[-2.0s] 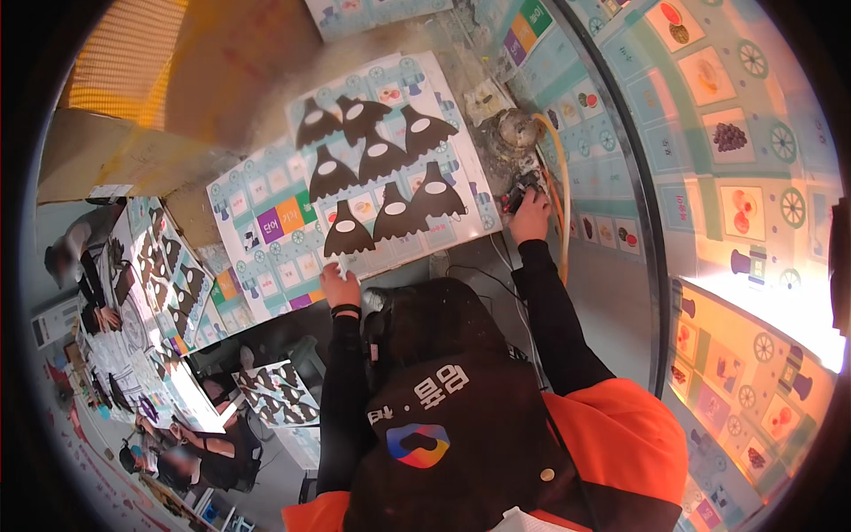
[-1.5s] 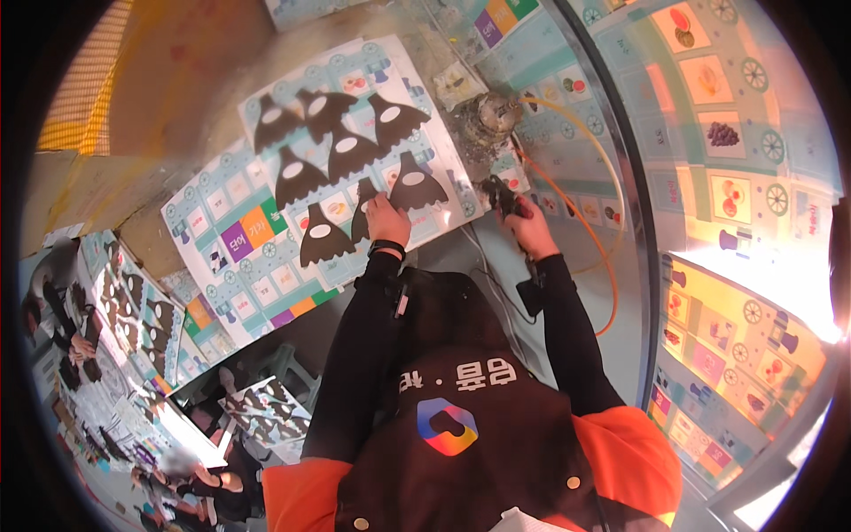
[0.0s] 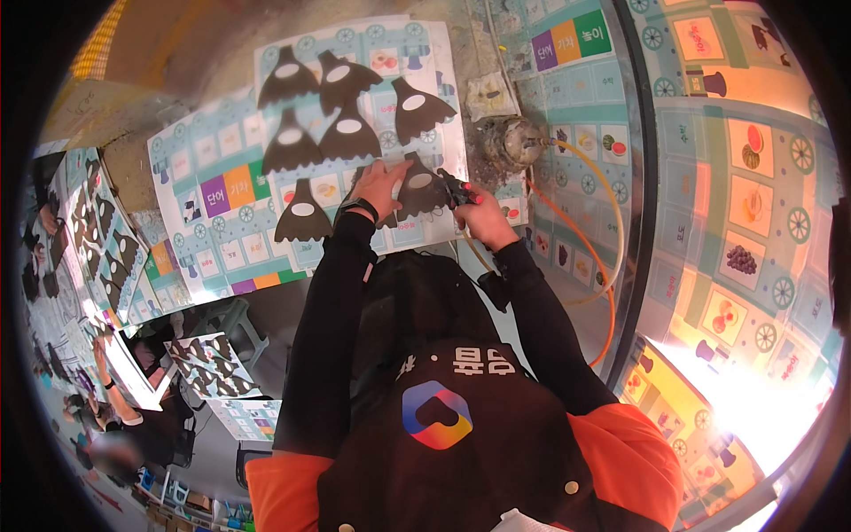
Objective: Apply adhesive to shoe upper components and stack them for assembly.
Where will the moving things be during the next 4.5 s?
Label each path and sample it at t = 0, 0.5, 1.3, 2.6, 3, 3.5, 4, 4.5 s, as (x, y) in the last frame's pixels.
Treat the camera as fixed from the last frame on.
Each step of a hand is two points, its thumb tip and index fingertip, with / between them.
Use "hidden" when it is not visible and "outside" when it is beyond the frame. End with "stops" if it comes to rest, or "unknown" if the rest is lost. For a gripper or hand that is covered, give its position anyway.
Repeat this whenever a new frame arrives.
black adhesive spray gun: (453, 190) (453, 196) (458, 200) (390, 223) (400, 215) (401, 233) (405, 220) (390, 220)
black scalloped shoe upper: (363, 190) (363, 190) (363, 190) (373, 209) stops
black scalloped shoe upper: (422, 188) (420, 186) (421, 186) (441, 183) stops
left hand: (396, 207)/(410, 161) (393, 206)/(409, 161) (393, 206)/(409, 161) (349, 225)/(370, 182) (349, 225)/(369, 185) (348, 225)/(369, 184) (345, 225)/(366, 182) (344, 225)/(363, 180)
right hand: (458, 209)/(453, 201) (455, 213)/(450, 199) (464, 217)/(459, 203) (395, 240)/(392, 227) (402, 236)/(404, 224) (398, 246)/(396, 233) (411, 239)/(411, 228) (399, 238)/(397, 224)

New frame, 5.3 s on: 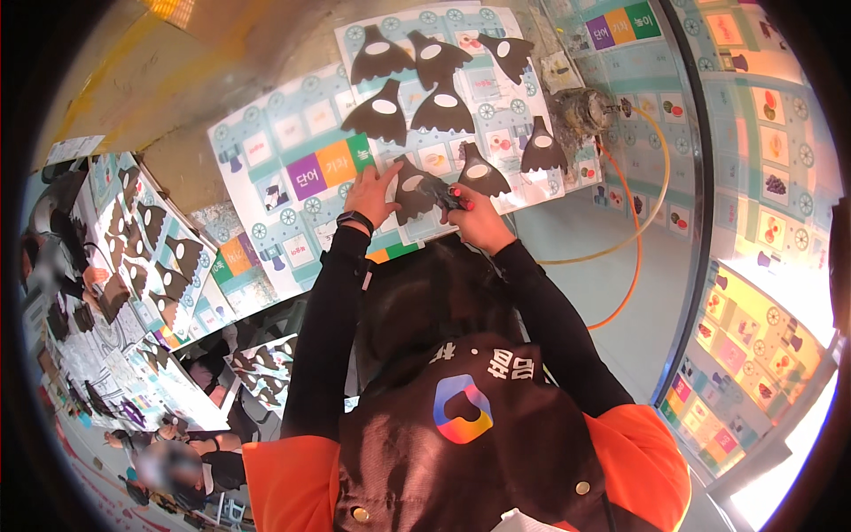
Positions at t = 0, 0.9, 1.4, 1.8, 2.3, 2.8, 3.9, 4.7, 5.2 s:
black adhesive spray gun: (445, 198) (453, 199) (448, 190) (443, 200) (479, 198) (460, 128) (443, 124) (465, 129) (568, 152)
black scalloped shoe upper: (379, 114) (379, 114) (379, 114) (379, 114) (379, 114) (415, 119) (414, 119) (417, 119) (380, 128)
left hand: (396, 205)/(399, 163) (395, 211)/(404, 162) (395, 211)/(403, 162) (397, 210)/(404, 163) (369, 131)/(349, 118) (401, 139)/(397, 101) (399, 146)/(403, 101) (408, 146)/(384, 130) (387, 139)/(359, 139)
right hand: (452, 215)/(446, 203) (458, 210)/(455, 198) (458, 208)/(454, 196) (453, 217)/(449, 206) (487, 222)/(478, 203) (466, 153)/(455, 145) (447, 139)/(444, 130) (468, 150)/(460, 142) (571, 173)/(560, 155)

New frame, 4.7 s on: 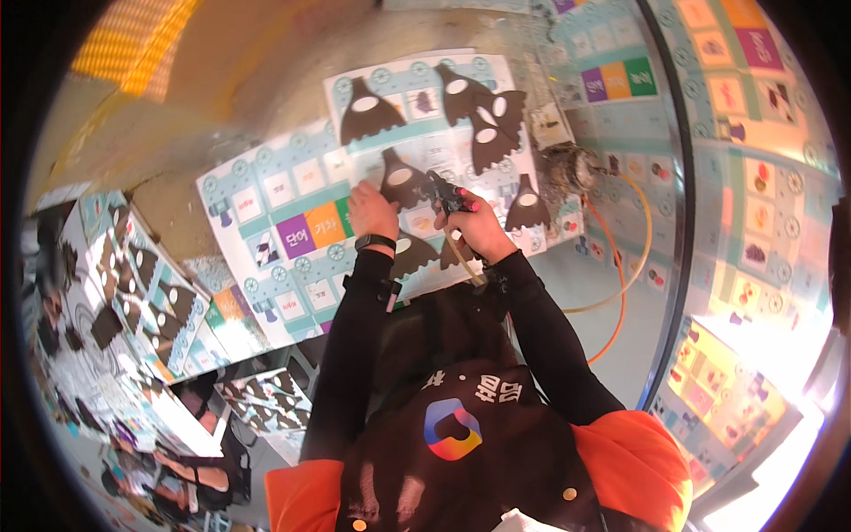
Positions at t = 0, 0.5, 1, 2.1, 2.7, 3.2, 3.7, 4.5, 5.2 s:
black adhesive spray gun: (449, 198) (550, 218) (549, 196) (471, 168) (469, 180) (525, 183) (560, 207) (517, 179) (496, 169)
black scalloped shoe upper: (507, 109) (507, 109) (507, 109) (507, 109) (507, 109) (507, 109) (507, 102) (466, 161) (466, 161)
black scalloped shoe upper: (403, 181) (370, 189) (350, 201) stops
black scalloped shoe upper: (491, 141) (491, 141) (463, 155) (441, 167) (444, 165) (426, 169) (395, 174) stops
left hand: (393, 203)/(370, 187) (373, 195)/(345, 195) (451, 178)/(431, 176) (421, 191)/(429, 147) (419, 190)/(414, 155) (410, 197)/(387, 197) (504, 128)/(478, 120) (436, 178)/(423, 148) (439, 177)/(455, 141)
right hand: (452, 220)/(444, 210) (552, 240)/(542, 221) (552, 218)/(541, 202) (475, 189)/(468, 181) (472, 196)/(462, 184) (529, 205)/(518, 191) (563, 230)/(555, 208) (523, 201)/(511, 187) (501, 188)/(491, 176)

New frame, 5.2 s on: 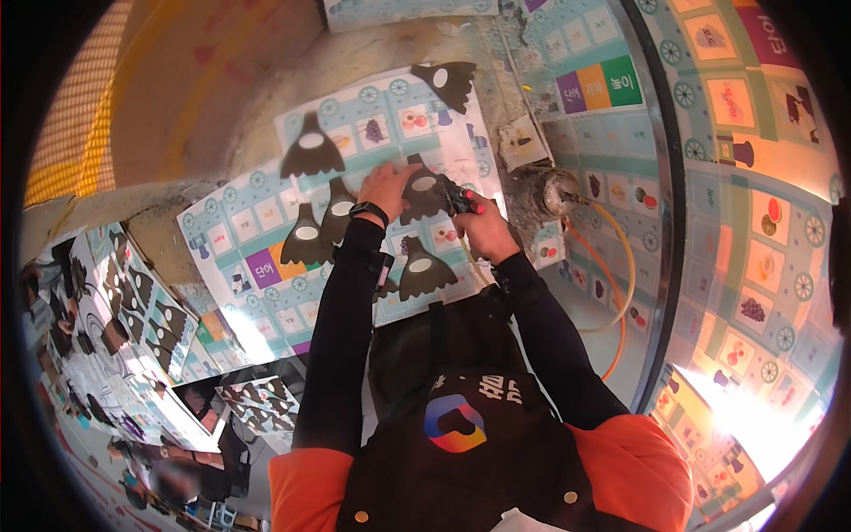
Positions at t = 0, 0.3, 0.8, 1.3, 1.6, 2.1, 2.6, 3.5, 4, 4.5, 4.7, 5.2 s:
black adhesive spray gun: (456, 198) (464, 196) (457, 198) (464, 207) (514, 222) (538, 253) (541, 239) (496, 199) (475, 189) (483, 106) (472, 101) (465, 107)
black scalloped shoe upper: (448, 82) (448, 82) (448, 82) (448, 82) (448, 82) (457, 65) (453, 85) (435, 114) stops
black scalloped shoe upper: (338, 213) (338, 213) (338, 213) (338, 213) (338, 213) (338, 213) (338, 213) (323, 226) (364, 215) hidden hidden hidden
left hand: (403, 204)/(418, 165) (404, 204)/(419, 165) (403, 204)/(418, 165) (407, 195)/(415, 159) (459, 105)/(426, 104) (454, 86)/(440, 86) (433, 102)/(422, 106) (326, 250)/(308, 253) (354, 230)/(337, 226) (422, 134)/(435, 89) stops
right hand: (459, 219)/(452, 205) (468, 214)/(463, 200) (461, 220)/(455, 203) (470, 226)/(466, 213) (509, 248)/(502, 227) (537, 276)/(529, 251) (539, 260)/(532, 235) (500, 226)/(485, 205) (481, 215)/(468, 194) (483, 130)/(478, 123) (472, 124)/(471, 121) (468, 127)/(466, 128)

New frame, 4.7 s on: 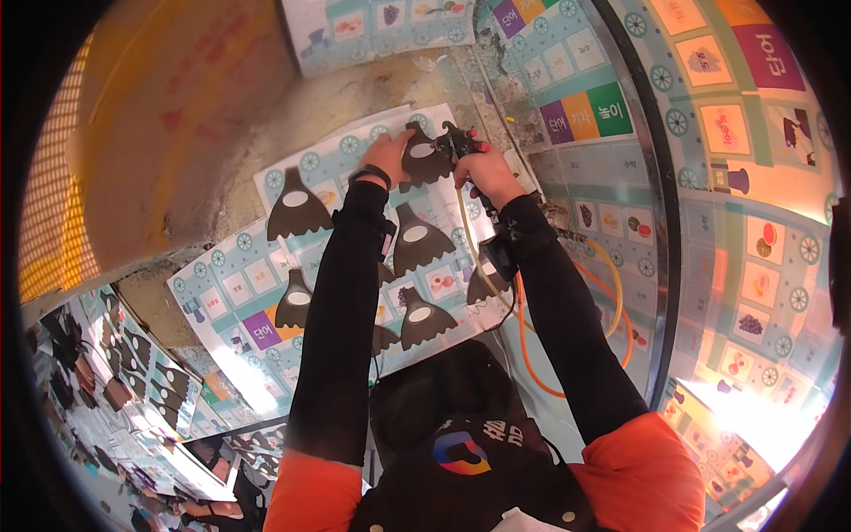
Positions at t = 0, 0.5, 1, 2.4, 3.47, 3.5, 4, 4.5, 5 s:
black adhesive spray gun: (457, 144) (449, 149) (457, 146) (454, 149) (279, 202) (278, 200) (280, 203) (277, 212) (286, 217)
left hand: (405, 179)/(413, 129) (405, 181)/(412, 131) (405, 180)/(412, 130) (404, 179)/(411, 129) (299, 229)/(292, 182) (299, 229)/(292, 182) (301, 228)/(293, 182) (302, 228)/(292, 180) (304, 228)/(287, 178)
right hand: (459, 169)/(457, 164) (455, 171)/(453, 172) (462, 169)/(460, 172) (458, 173)/(454, 171) (325, 216)/(321, 206) (324, 216)/(320, 206) (329, 212)/(326, 204) (327, 223)/(325, 213) (330, 227)/(327, 216)

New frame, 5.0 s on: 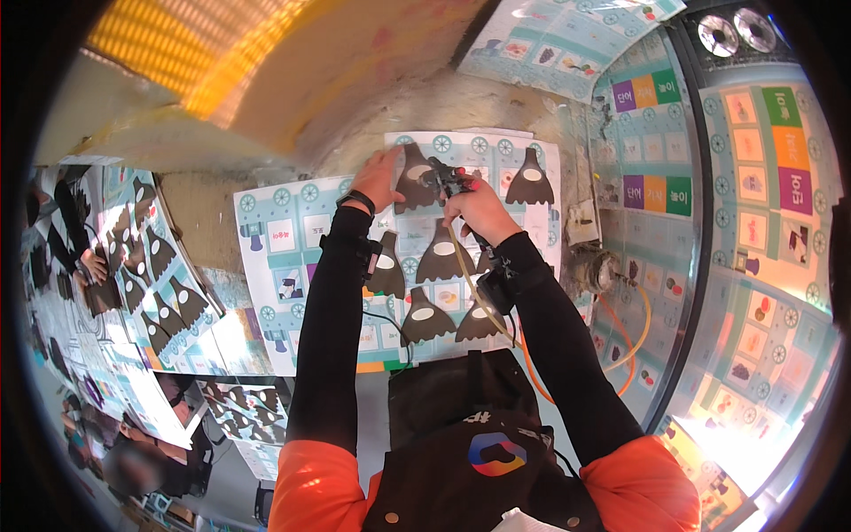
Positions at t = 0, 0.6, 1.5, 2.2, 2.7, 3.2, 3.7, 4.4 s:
black adhesive spray gun: (449, 180) (579, 331) (591, 311) (591, 321) stops
black scalloped shoe upper: (418, 178) (411, 178) (497, 171) stops
black scalloped shoe upper: (386, 269) (379, 265) (371, 261) (368, 245) (439, 180) stops
black scalloped shoe upper: (543, 296) (543, 296) (543, 296) (542, 296) (522, 317) (526, 305) stops
left hand: (400, 200)/(403, 149) (387, 201)/(371, 187) (341, 279)/(321, 265) (323, 231)/(324, 211) (338, 205)/(327, 194) (391, 337)/(376, 321) (358, 364)/(346, 354) (339, 389)/(328, 382)
right hand: (453, 206)/(448, 196) (564, 349)/(575, 330) (553, 317)/(565, 300) (545, 306)/(552, 298) (532, 320)/(531, 311) (525, 316)/(534, 308) (526, 317)/(523, 303) (524, 313)/(522, 309)

